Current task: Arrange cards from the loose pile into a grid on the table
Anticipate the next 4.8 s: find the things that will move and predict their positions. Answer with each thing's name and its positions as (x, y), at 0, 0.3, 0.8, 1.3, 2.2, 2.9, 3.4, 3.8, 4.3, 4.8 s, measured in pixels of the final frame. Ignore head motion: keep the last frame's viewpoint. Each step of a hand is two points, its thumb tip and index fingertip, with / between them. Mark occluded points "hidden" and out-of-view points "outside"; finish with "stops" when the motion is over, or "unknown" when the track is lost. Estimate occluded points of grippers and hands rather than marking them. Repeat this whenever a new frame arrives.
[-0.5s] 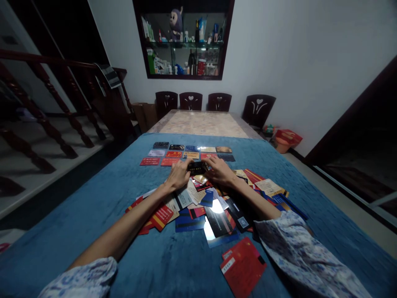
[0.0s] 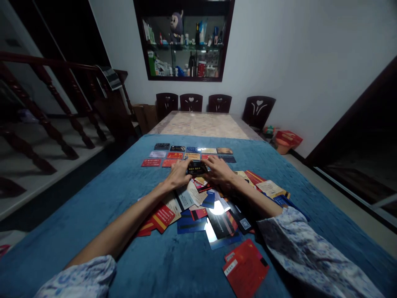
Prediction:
black card with gold lettering: (197, 168) (195, 168) (192, 167) (184, 159) (178, 148) stops
left hand: (189, 176)/(193, 164) (187, 176)/(190, 164) (185, 174)/(188, 166) (178, 166)/(182, 158) (171, 153)/(175, 150) (171, 152)/(176, 150) (170, 152)/(175, 151) (169, 152)/(175, 151) (175, 150)/(181, 146) (190, 154)/(193, 156)
right hand: (204, 175)/(200, 161) (201, 176)/(198, 162) (200, 174)/(197, 165) (192, 165)/(192, 159) (183, 153)/(185, 149) (183, 153)/(184, 149) (184, 152)/(183, 150) (183, 153)/(183, 149) (192, 149)/(190, 149) (204, 153)/(202, 155)

